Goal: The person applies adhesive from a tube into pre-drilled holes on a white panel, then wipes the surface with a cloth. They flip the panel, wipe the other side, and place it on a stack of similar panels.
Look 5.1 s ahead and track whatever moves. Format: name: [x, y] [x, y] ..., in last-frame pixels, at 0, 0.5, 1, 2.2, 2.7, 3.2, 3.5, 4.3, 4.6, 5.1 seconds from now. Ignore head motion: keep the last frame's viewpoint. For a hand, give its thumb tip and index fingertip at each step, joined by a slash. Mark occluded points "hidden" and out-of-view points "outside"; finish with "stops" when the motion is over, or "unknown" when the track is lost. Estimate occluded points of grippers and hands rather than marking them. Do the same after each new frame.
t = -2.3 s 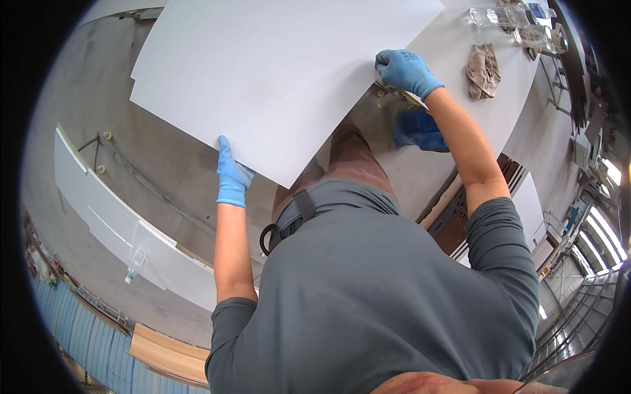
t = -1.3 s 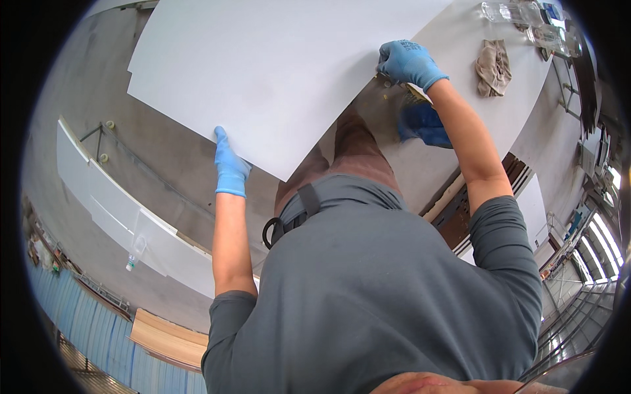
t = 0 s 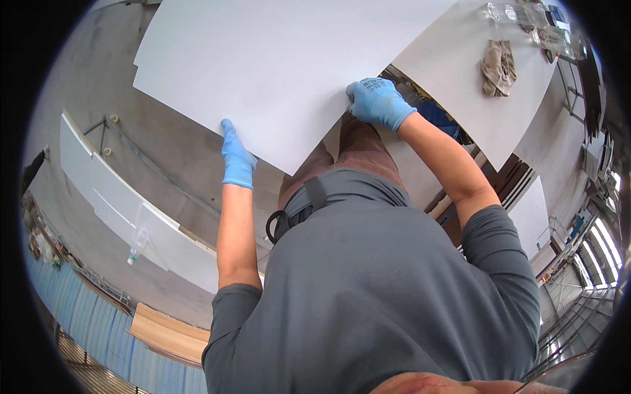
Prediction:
right hand: [358, 100]/[359, 98] [363, 87]/[366, 85] [367, 89]/[370, 85] [383, 65]/[390, 65] [378, 73]/[386, 71] [376, 75]/[377, 70] [374, 78]/[376, 73] [372, 76]/[377, 73] [386, 65]/[388, 63] [392, 63]/[396, 59]

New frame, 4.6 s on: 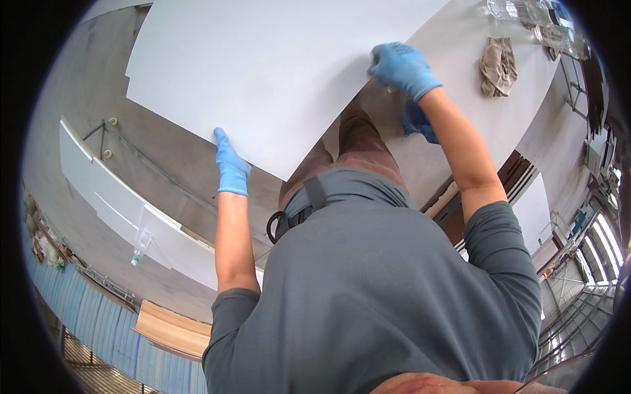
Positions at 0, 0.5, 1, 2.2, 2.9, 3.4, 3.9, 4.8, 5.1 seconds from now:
white panel with notched corner: [281, 54] [282, 55] [281, 57] [274, 40] [275, 32] [272, 35] [274, 40] [272, 29] [272, 24]
crumpled beige cloth: [498, 67] [498, 67] [498, 67] [297, 114] [497, 67] [497, 81] stops
right hand: [379, 67]/[381, 64] [385, 64]/[389, 59] [380, 67]/[381, 62] [318, 126]/[301, 119] [488, 75]/[499, 69] [387, 93]/[384, 87] [373, 91]/[375, 93] [323, 102]/[327, 91] [393, 79]/[411, 59]

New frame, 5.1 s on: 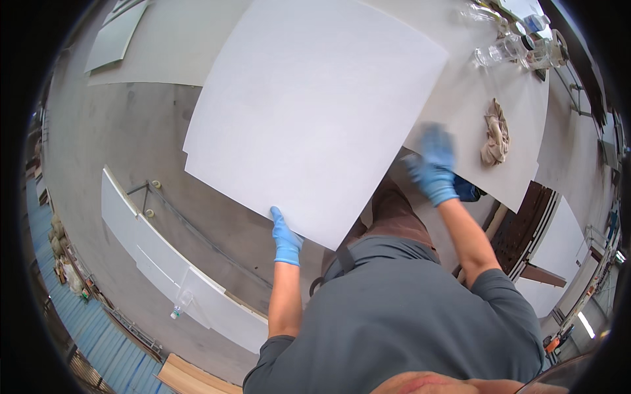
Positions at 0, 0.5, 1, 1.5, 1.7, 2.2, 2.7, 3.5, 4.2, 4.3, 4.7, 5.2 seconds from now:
white panel with notched corner: [306, 113] [309, 108] [307, 109] [310, 103] [309, 102] [301, 102] [225, 83] [195, 60] [196, 33] [208, 42] [299, 66] [324, 227]
left hand: [272, 207]/[290, 201] [273, 207]/[289, 201] [274, 209]/[289, 202] [276, 206]/[293, 199] [276, 203]/[292, 196] [262, 208]/[270, 196] [171, 214]/[171, 193] [134, 196]/[137, 168] [139, 205]/[153, 192] [144, 210]/[167, 189] [149, 270]/[176, 190] [259, 277]/[273, 248]
right hand: [411, 156]/[422, 135] [365, 141]/[364, 117] [434, 47]/[439, 31] [418, 111]/[426, 105] [416, 43]/[429, 27] outside/[376, 13] outside outside unknown

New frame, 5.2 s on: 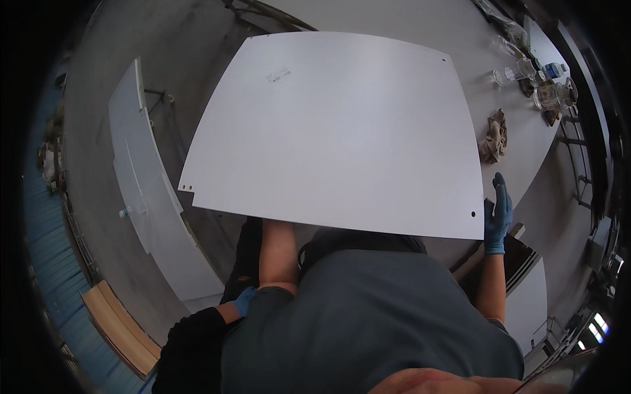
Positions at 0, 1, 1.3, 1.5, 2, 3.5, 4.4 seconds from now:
white panel with notched corner: [340, 128] [321, 142] [321, 139] [321, 129] [331, 108] [436, 317] [281, 359]
left hand: [248, 170]/[272, 157] [241, 195]/[253, 177] [233, 198]/[245, 178] [269, 195]/[252, 187] [267, 177]/[256, 171] [420, 164]/[426, 181] [396, 278]/[362, 280]
right hand: [492, 197]/[498, 182] [387, 36]/[397, 30] [382, 34]/[397, 32] [382, 30]/[398, 31] [378, 23]/[395, 28] outside [157, 390]/outside

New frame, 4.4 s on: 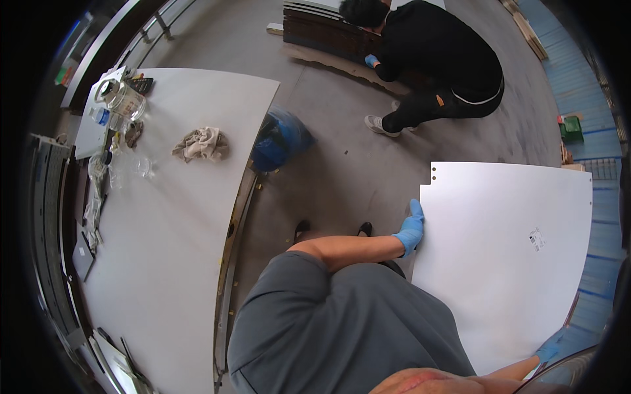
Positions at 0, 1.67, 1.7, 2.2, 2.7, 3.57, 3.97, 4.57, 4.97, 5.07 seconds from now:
white panel with notched corner: [508, 256] [482, 278] [483, 277] [506, 239] [522, 204] [549, 156] [550, 137] [557, 124] [554, 115] [552, 111]
left hand: [416, 199]/[426, 217] [426, 205]/[424, 222] [428, 204]/[426, 221] [452, 179]/[448, 197] [459, 171]/[458, 164] [505, 132]/[503, 130] [510, 111]/[509, 115] [524, 98]/[525, 105] [521, 94]/[523, 103] [520, 90]/[521, 101]
right hand: [559, 331]/[564, 330] [544, 339]/[536, 344] [544, 338]/[536, 343] [565, 283]/[559, 293] [574, 258]/[570, 269] [591, 194]/[589, 203] [591, 168]/[590, 177] [593, 151]/[593, 158] [587, 135]/[587, 143] [585, 130]/[586, 137]

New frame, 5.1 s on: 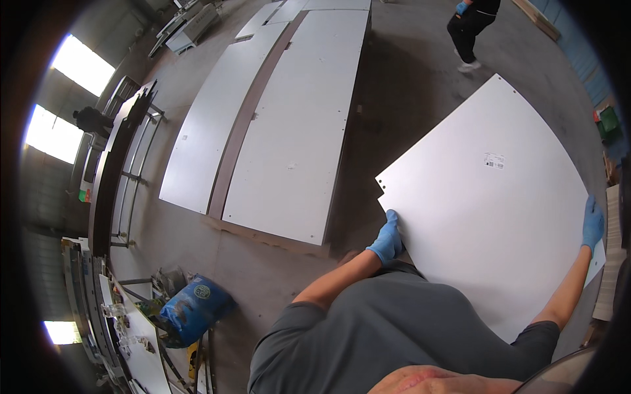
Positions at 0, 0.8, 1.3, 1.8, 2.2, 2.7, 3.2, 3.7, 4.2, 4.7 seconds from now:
white panel with notched corner: [495, 207] [488, 165] [498, 161] [500, 150] [503, 145] [501, 137] [499, 126] [525, 135] [553, 122] [555, 100]
left hand: [393, 212]/[410, 220] [387, 175]/[405, 186] [413, 167]/[422, 174] [429, 168]/[430, 171] [420, 156]/[433, 164] [424, 145]/[434, 153] [438, 132]/[441, 136] [462, 111]/[465, 129] [498, 103]/[504, 117] [512, 87]/[515, 99]
right hand: [592, 197]/[594, 207] [594, 156]/[598, 163] [594, 149]/[598, 154] [586, 122]/[589, 134] [582, 116]/[586, 126] [576, 114]/[580, 125] [571, 116]/[576, 126] [597, 152]/[602, 164] [606, 136]/[610, 146] [599, 103]/[602, 114]

